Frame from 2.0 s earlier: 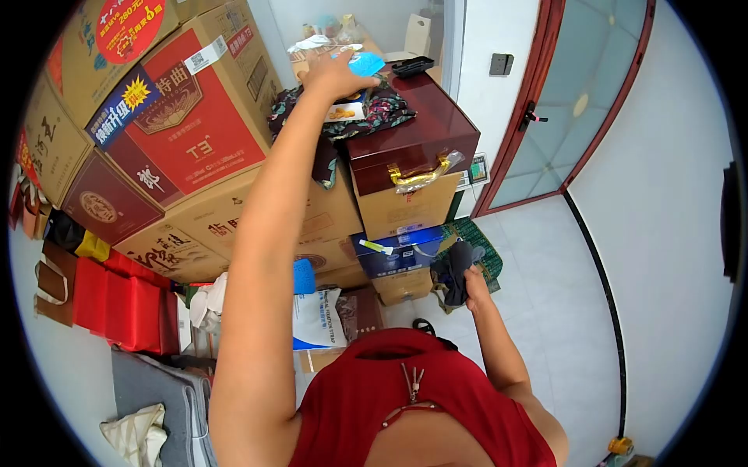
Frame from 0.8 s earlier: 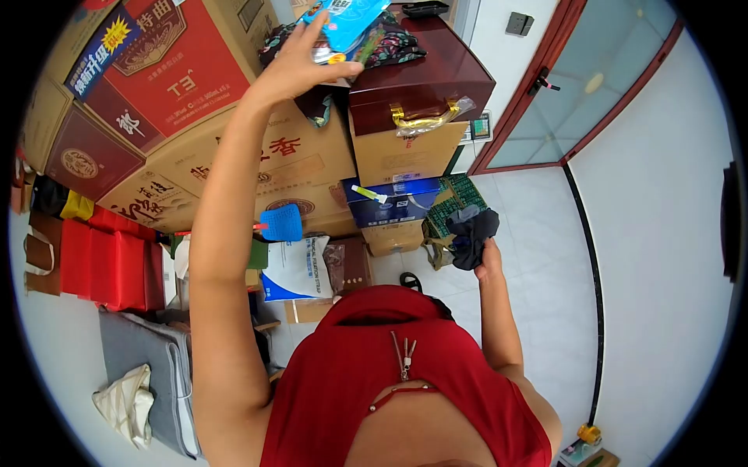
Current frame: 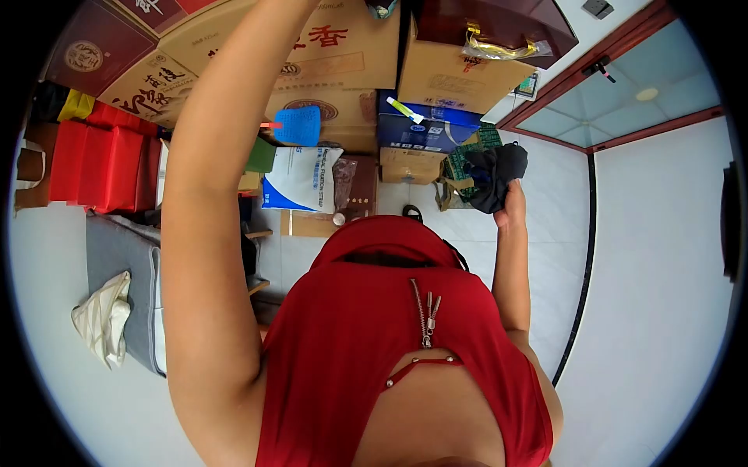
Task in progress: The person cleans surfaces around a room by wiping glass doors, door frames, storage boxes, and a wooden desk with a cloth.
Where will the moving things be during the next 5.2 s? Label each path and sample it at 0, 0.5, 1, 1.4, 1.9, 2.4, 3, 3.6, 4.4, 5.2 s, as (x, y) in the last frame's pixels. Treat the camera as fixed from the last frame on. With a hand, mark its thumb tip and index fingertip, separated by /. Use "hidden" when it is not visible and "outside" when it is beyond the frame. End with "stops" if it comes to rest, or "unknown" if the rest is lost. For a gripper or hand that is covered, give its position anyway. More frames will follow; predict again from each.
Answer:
dark gray cleaning cloth with blue trim: (493, 181) (488, 178) (442, 195) (435, 226) (432, 236) (485, 211) (520, 224) (520, 226) (513, 231) (518, 219)
bunch of blue plastic packets: (343, 6) (278, 87) (289, 182) (292, 171) (303, 171) stops
dark floral garment: (381, 7) (381, 7) (381, 7) (381, 7) (381, 7) (381, 7) outside outside outside outside

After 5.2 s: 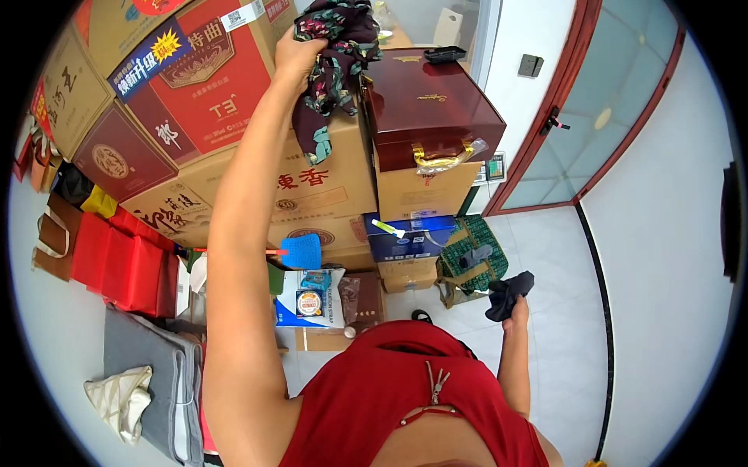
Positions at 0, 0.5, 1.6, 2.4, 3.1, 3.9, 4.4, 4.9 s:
dark gray cleaning cloth with blue trim: (508, 294) (507, 293) (414, 281) (432, 286) (428, 107) (432, 106) (422, 105) (413, 103)
dark floral garment: (333, 64) (322, 90) (149, 345) (118, 342) stops
small black plastic holder: (444, 54) (444, 54) (444, 54) (444, 54) (444, 54) (446, 56) (336, 75) (326, 83)
left hand: (325, 40)/(318, 28) (273, 26)/(275, 23) (106, 335)/(109, 330) (123, 350)/(115, 356) (175, 217)/(168, 200) (434, 66)/(429, 58) (337, 90)/(332, 86) (333, 96)/(326, 95)
right hand: (516, 294)/(512, 283) (513, 290)/(508, 280) (419, 271)/(411, 271) (440, 282)/(437, 273) (408, 111)/(409, 101) (403, 113)/(402, 103) (398, 117)/(396, 99) (399, 113)/(389, 96)

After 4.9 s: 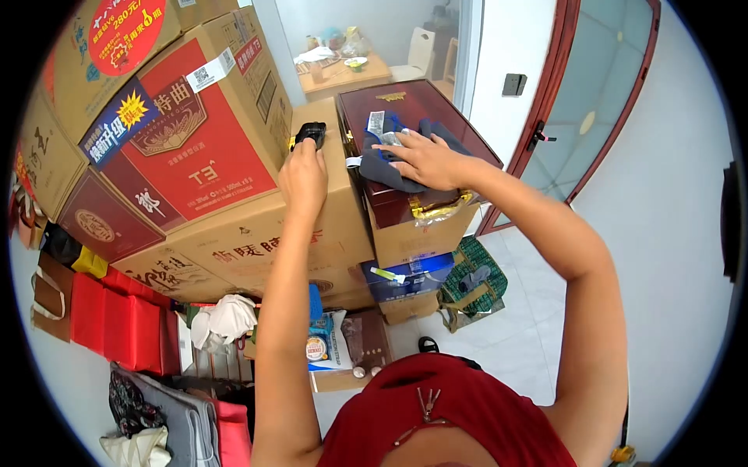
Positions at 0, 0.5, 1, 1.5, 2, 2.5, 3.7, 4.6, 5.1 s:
dark gray cleaning cloth with blue trim: (406, 154) (387, 93) (433, 129) (435, 139) (425, 150) (372, 100) (435, 127) (417, 189) (485, 184)
left hand: (319, 152)/(311, 152) (319, 154)/(312, 153) (321, 153)/(312, 152) (321, 153)/(314, 150) (323, 151)/(316, 148) (322, 152)/(315, 149) (323, 151)/(315, 149) (329, 148)/(317, 139) (400, 181)/(391, 160)
right hand: (392, 168)/(378, 147) (382, 92)/(378, 82) (429, 143)/(438, 120) (451, 98)/(434, 118) (407, 150)/(398, 130) (355, 101)/(361, 85) (422, 112)/(427, 96) (420, 197)/(417, 173) (499, 160)/(482, 154)

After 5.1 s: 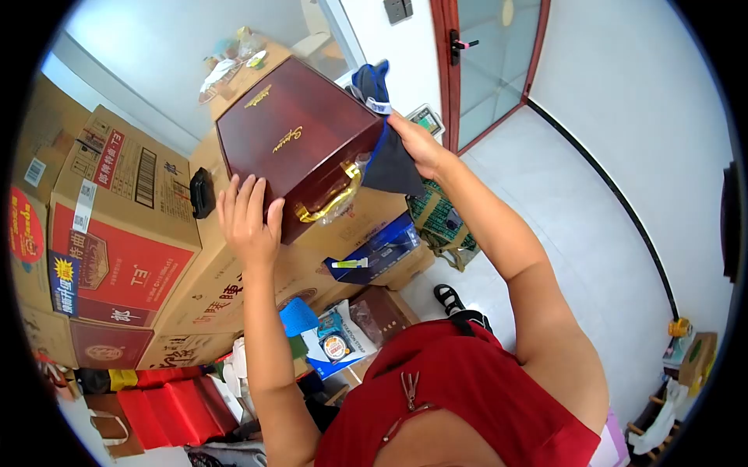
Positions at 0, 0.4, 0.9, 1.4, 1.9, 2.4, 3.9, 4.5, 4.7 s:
dark gray cleaning cloth with blue trim: (386, 140) (324, 68) (397, 112) (331, 212) (287, 386) (277, 432) outside hidden hidden
left hand: (278, 196)/(260, 180) (263, 202)/(258, 188) (276, 203)/(252, 191) (332, 389)/(310, 385) outside outside unknown
right hand: (386, 107)/(370, 107) (323, 78)/(319, 94) (383, 98)/(364, 114) (320, 207)/(310, 175) (263, 379)/(254, 370) (251, 426)/(249, 423) outside unknown

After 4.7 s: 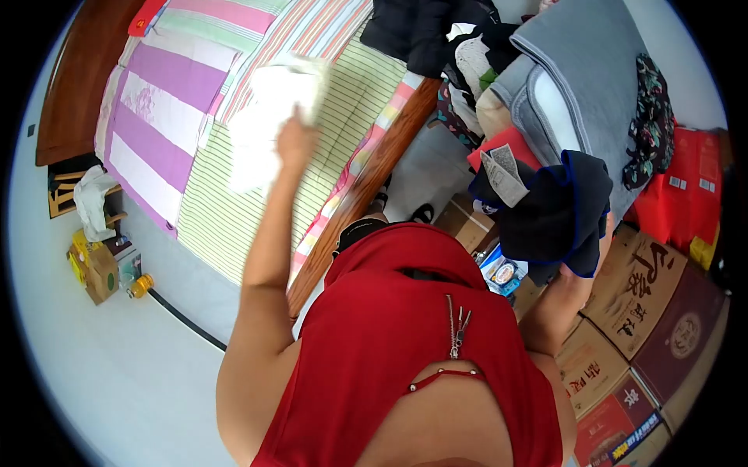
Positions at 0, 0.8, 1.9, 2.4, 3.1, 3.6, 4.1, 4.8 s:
dark gray cleaning cloth with blue trim: hidden (529, 210) (345, 346) (294, 396) (332, 435) (353, 455) (356, 448) (327, 437)
cream patterned fabric cover: (275, 120) (362, 127) (362, 127) (362, 127) hidden hidden hidden hidden
frosted glass door with red frame: (407, 466) (407, 466) (407, 466) (407, 466) (407, 466) (407, 466) (407, 466) outside
left hand: (319, 127)/(293, 102) (316, 203)/(316, 201) (344, 374)/(336, 373) (324, 407)/(309, 406) (336, 441)/(334, 441) (356, 464)/(354, 464) (402, 453)/(403, 452) (431, 456)/(429, 459)

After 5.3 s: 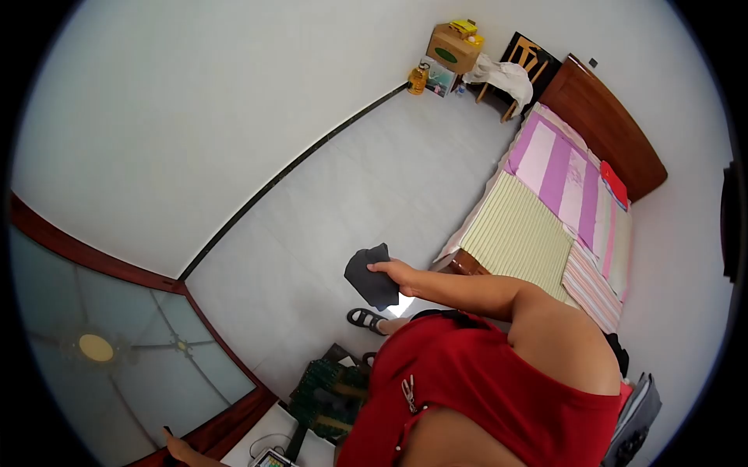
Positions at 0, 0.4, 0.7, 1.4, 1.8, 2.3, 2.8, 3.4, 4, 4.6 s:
dark gray cleaning cloth with blue trim: (372, 277) (371, 274) (353, 279) (203, 378) (87, 409) (162, 271) (121, 75) (160, 130) (101, 40) hidden
frosted glass door with red frame: (105, 350) (88, 360) (93, 376) hidden hidden (97, 306) (64, 200) (120, 169) (101, 145) (92, 120)
left hand: (171, 436)/(160, 423) (173, 431)/(173, 428) (180, 422)/(179, 427) (220, 415)/(201, 412) unknown
right hand: (370, 267)/(367, 266) (363, 263)/(359, 268) (347, 268)/(342, 268) (210, 385)/(171, 342) unknown

